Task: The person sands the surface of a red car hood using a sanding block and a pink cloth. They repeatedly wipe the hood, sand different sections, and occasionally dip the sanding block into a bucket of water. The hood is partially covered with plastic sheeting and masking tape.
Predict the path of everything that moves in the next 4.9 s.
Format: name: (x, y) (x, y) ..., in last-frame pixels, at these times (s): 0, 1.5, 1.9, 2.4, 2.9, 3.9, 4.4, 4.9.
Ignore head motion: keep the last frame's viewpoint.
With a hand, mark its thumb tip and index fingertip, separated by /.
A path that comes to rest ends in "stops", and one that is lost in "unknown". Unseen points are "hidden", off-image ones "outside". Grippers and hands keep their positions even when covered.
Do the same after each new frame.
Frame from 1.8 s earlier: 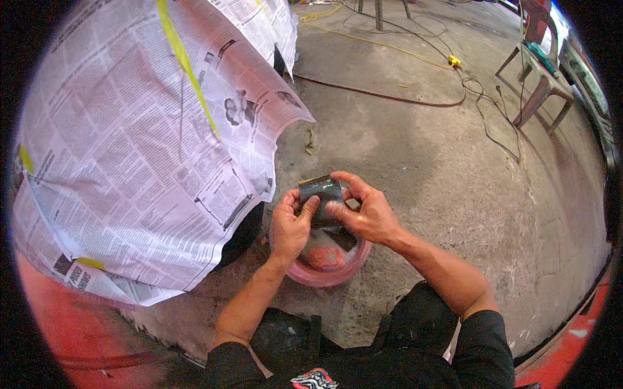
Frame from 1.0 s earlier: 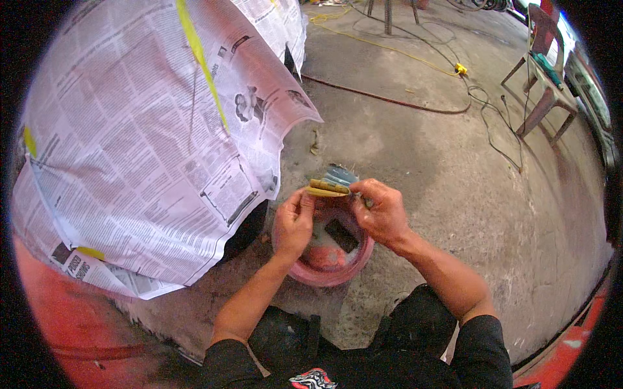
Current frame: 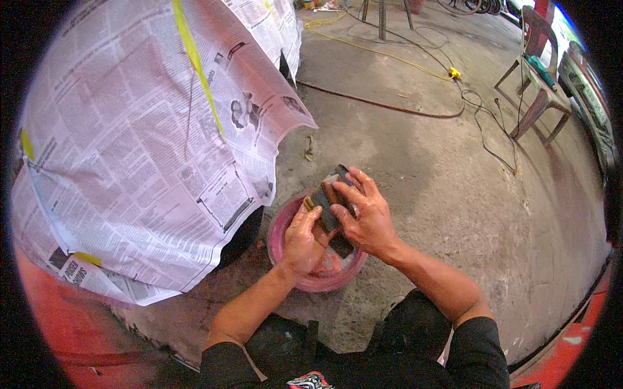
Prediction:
sanding block wrapped in dark sandpaper: (328, 202) (333, 201) (338, 220) (341, 215) (343, 227) hidden hidden (376, 275)
left hand: (318, 210)/(326, 192) (337, 216)/(327, 191) (321, 208)/(322, 196) (322, 208)/(325, 198) (323, 212)/(329, 208) (336, 229)/(333, 215) (294, 339)/(276, 310) (92, 337)/(90, 331)
right hand: (340, 208)/(341, 178) (339, 203)/(339, 202) (338, 207)/(329, 209) (340, 204)/(332, 205) (342, 224)/(334, 209) (336, 236)/(336, 230) (360, 265)/(361, 258) (354, 283)/(357, 264)

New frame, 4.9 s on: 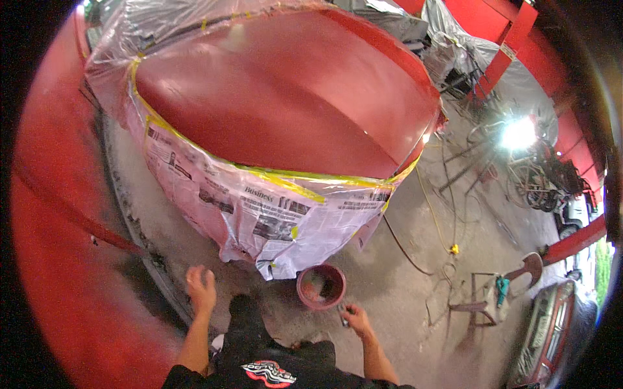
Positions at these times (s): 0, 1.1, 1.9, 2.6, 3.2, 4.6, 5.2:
sanding block wrapped in dark sandpaper: (345, 315) (324, 210) (308, 184) (307, 173) (305, 171) (304, 179) (304, 184)
left hand: (210, 274)/(202, 267) (166, 152)/(155, 144) (172, 160)/(164, 152) stops
right hand: (340, 313)/(341, 310) (311, 212)/(326, 202) (298, 190)/(310, 178) (304, 183)/(308, 170) (307, 188)/(306, 172) (298, 187)/(305, 174) (298, 189)/(305, 178)

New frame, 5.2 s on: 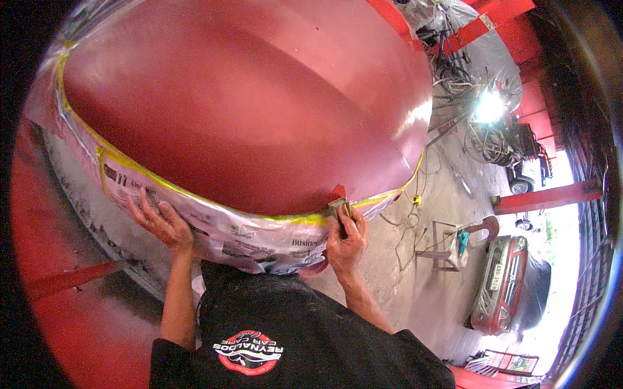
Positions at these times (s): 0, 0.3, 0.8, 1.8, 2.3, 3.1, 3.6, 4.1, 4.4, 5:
sanding block wrapped in dark sandpaper: (340, 211) (342, 207) (337, 205) (338, 207) (346, 201) (344, 204) (345, 195) (341, 206) (337, 194) (341, 192)

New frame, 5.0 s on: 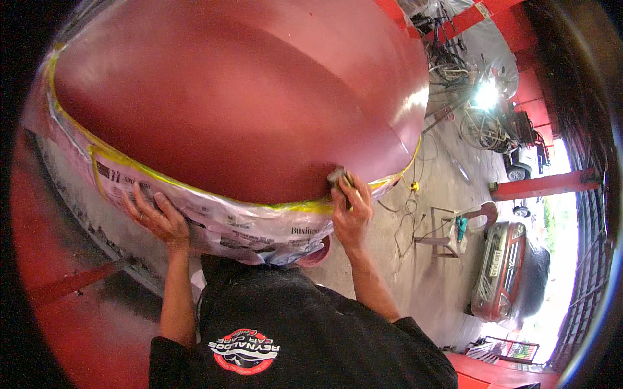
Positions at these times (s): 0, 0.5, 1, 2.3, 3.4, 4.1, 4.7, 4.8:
sanding block wrapped in dark sandpaper: (340, 180) (350, 199) (374, 193) (370, 256) (387, 155) (381, 157) (384, 157) (378, 140)
right hand: (336, 198)/(339, 185) (345, 206)/(354, 191) (326, 188)/(366, 179) (364, 261)/(382, 248) (388, 166)/(393, 149) (385, 166)/(385, 149) (387, 159)/(385, 145) (385, 153)/(383, 138)

